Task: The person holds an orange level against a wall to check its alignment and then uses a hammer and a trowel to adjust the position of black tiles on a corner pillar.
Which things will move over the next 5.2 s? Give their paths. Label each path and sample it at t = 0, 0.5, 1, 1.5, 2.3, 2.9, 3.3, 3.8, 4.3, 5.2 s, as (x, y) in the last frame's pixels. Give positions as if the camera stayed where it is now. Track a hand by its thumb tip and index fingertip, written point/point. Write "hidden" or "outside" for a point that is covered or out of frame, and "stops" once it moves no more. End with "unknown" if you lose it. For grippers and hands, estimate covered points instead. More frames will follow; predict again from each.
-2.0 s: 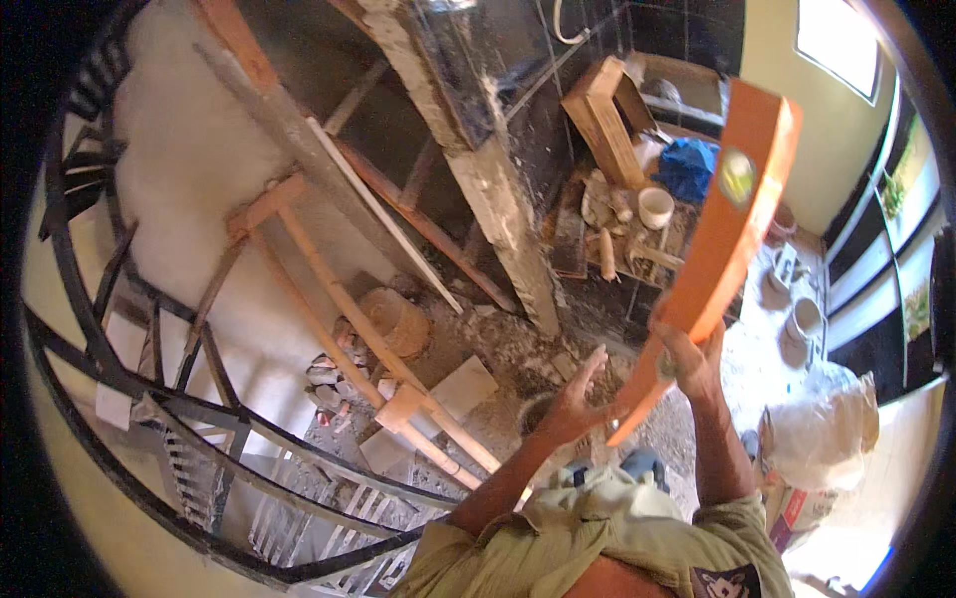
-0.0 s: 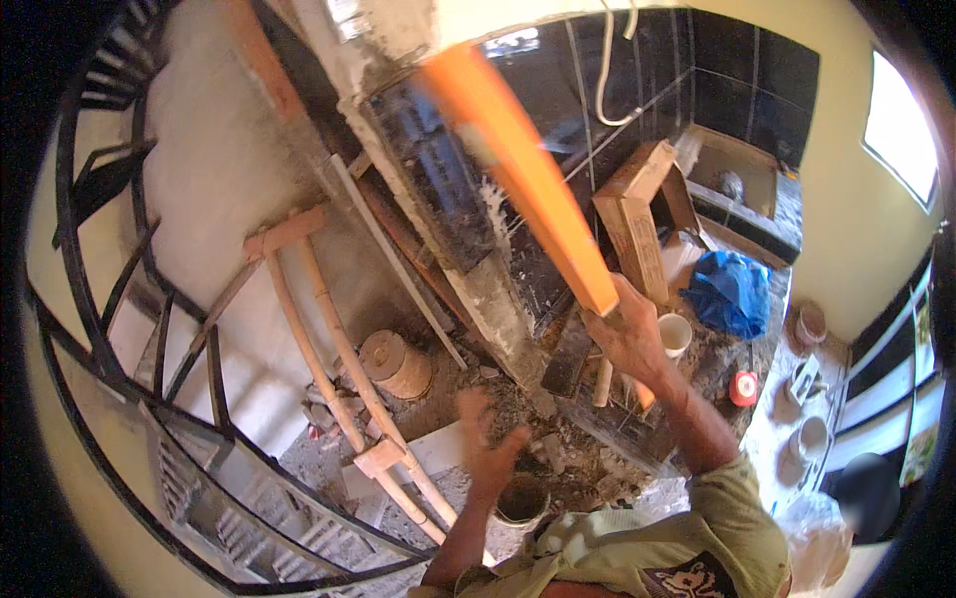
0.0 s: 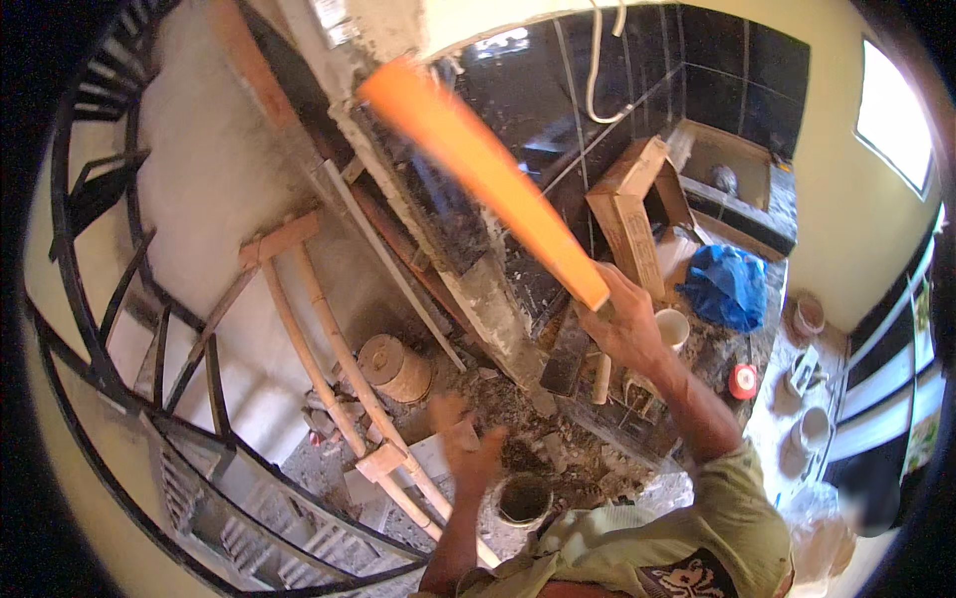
orange spirit level: (584, 281) (511, 235) (501, 219) (508, 201) (539, 236) (521, 213) (506, 214) (447, 166) (439, 106) (468, 118)
left hand: (498, 432)/(451, 399) (293, 422)/(236, 398) (355, 374)/(313, 359) (379, 359)/(337, 343) (398, 384)/(392, 379) (378, 385)/(357, 377) (338, 360)/(314, 351) (270, 367)/(245, 351) (265, 310)/(234, 291) (326, 217)/(309, 205)
right hand: (587, 304)/(589, 263) (529, 239)/(509, 213) (530, 222)/(503, 204) (534, 206)/(524, 191) (536, 211)/(540, 188) (532, 216)/(533, 193) (517, 224)/(515, 203) (461, 172)/(452, 146) (499, 112)/(473, 80) (483, 113)/(479, 88)

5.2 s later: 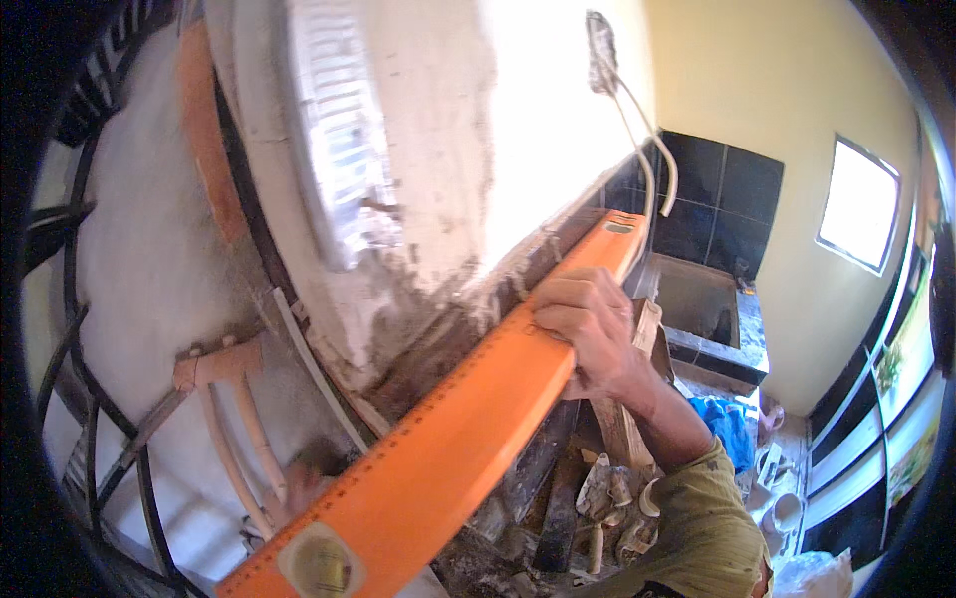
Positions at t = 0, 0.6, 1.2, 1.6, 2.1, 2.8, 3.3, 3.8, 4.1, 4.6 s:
orange spirit level: (523, 359) (553, 373) (514, 370) (506, 360) (510, 364) (505, 376) (582, 589) (670, 546) (759, 457) (730, 512)
left hand: (327, 513)/(283, 454) (456, 437)/(428, 406) (453, 441)/(417, 412) (477, 443)/(414, 413) (479, 389)/(418, 382) (440, 396)/(386, 386) (455, 369)/(311, 374) (426, 371)/(347, 338) (414, 354)/(326, 337) (437, 353)/(347, 325)
right hand: (540, 349)/(545, 318) (538, 347)/(560, 322) (543, 352)/(542, 314) (543, 342)/(543, 314) (533, 338)/(546, 317) (532, 352)/(544, 334) (563, 560)/(570, 551) (622, 559)/(640, 533) (742, 480)/(763, 464) (724, 511)/(727, 500)

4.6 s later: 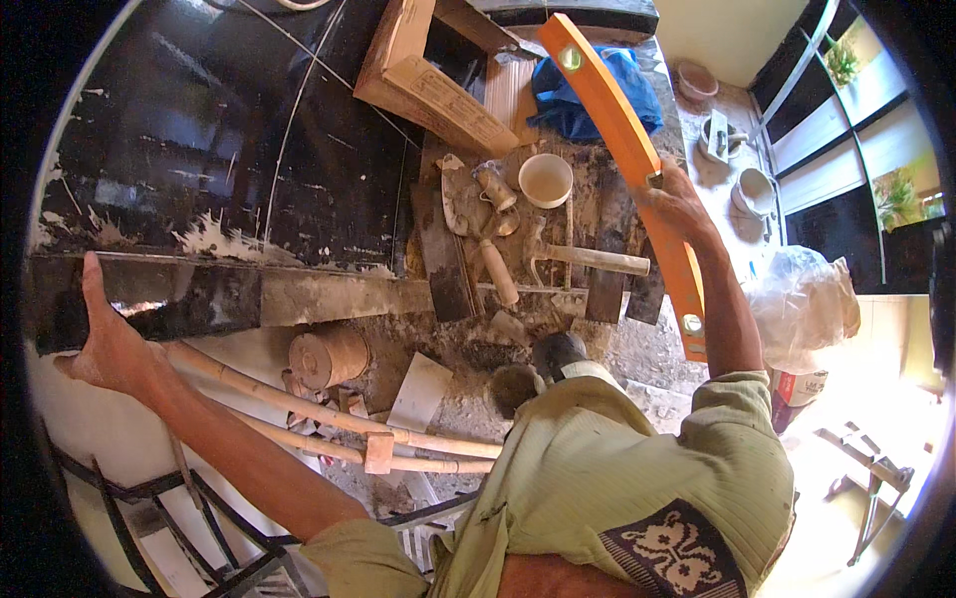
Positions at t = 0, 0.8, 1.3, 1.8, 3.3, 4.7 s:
orange spirit level: (651, 185) (624, 187) (603, 187) (591, 175) (509, 241) (509, 241)
claw hammer with wooden handle: (587, 257) (587, 257) (587, 257) (587, 257) (556, 245) (46, 267)
left hand: (92, 253)/(62, 303) (93, 253)/(55, 293) (99, 255)/(59, 311) (102, 262)/(58, 313) (100, 252)/(71, 288) (205, 274)/(146, 303)
right hand: (637, 186)/(640, 169) (616, 184)/(623, 174) (620, 187)/(628, 156) (620, 187)/(622, 161) (565, 270)/(568, 249) unknown

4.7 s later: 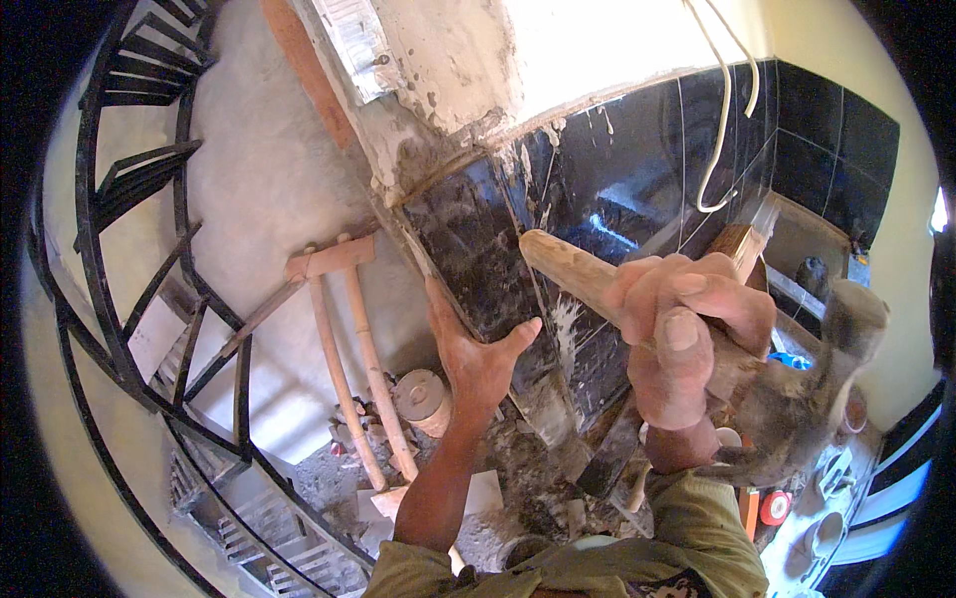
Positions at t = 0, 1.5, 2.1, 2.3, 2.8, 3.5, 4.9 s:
claw hammer with wooden handle: (702, 347) (699, 315) (694, 290) (709, 313) (698, 357) (666, 371) (645, 341)
right hand: (670, 333)/(696, 285) (657, 294)/(679, 254) (663, 267)/(688, 218) (690, 296)/(715, 236) (702, 380)/(728, 310) (622, 377)/(656, 335) (630, 340)/(652, 296)

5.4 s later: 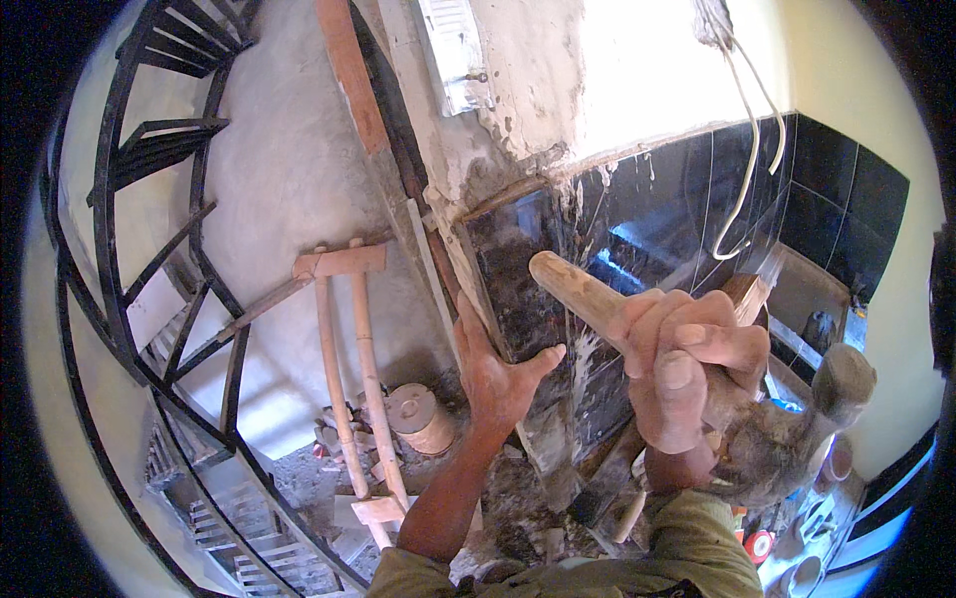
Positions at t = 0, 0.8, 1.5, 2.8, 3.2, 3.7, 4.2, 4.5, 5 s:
claw hammer with wooden handle: (692, 374) (746, 332) (733, 346) (736, 366) (723, 380) (721, 377) (716, 384) (722, 381) (707, 370)
left hand: (557, 352)/(469, 290) (525, 275)/(448, 216) (532, 273)/(445, 218) (521, 289)/(456, 229) (528, 301)/(468, 241) (535, 298)/(473, 236) (533, 299)/(451, 228) (538, 302)/(439, 241) (536, 301)/(454, 240)
right hand: (672, 377)/(696, 334) (742, 330)/(756, 299) (704, 345)/(729, 310) (733, 376)/(752, 346) (704, 400)/(726, 366) (698, 386)/(717, 356) (715, 375)/(730, 346) (729, 382)/(741, 352) (708, 365)/(719, 338)

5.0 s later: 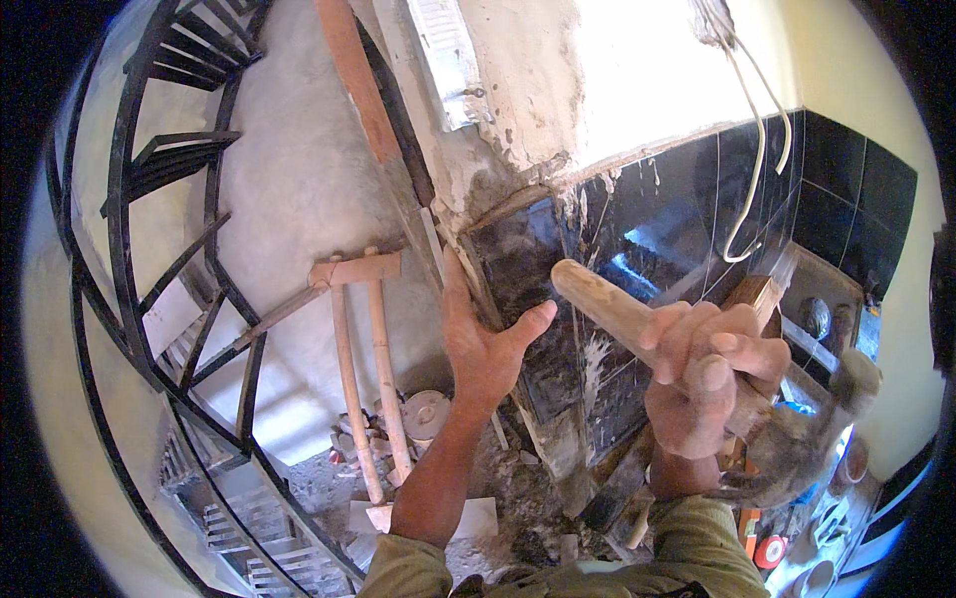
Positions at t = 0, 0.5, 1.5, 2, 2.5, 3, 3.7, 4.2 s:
claw hammer with wooden handle: (710, 377) (674, 408) (679, 434) (660, 430) (661, 432) (637, 468) (637, 461) (633, 469)
left hand: (546, 308)/(464, 248) (551, 306)/(462, 247) (561, 356)/(473, 293) (560, 365)/(484, 305) (565, 365)/(483, 301) (573, 392)/(496, 336) (573, 392)/(496, 336) (568, 407)/(497, 347)
right hand: (711, 372)/(722, 344) (689, 408)/(729, 364) (701, 425)/(701, 415) (666, 433)/(678, 409) (671, 432)/(693, 406) (664, 474)/(663, 462) (668, 461)/(663, 452) (652, 472)/(656, 458)

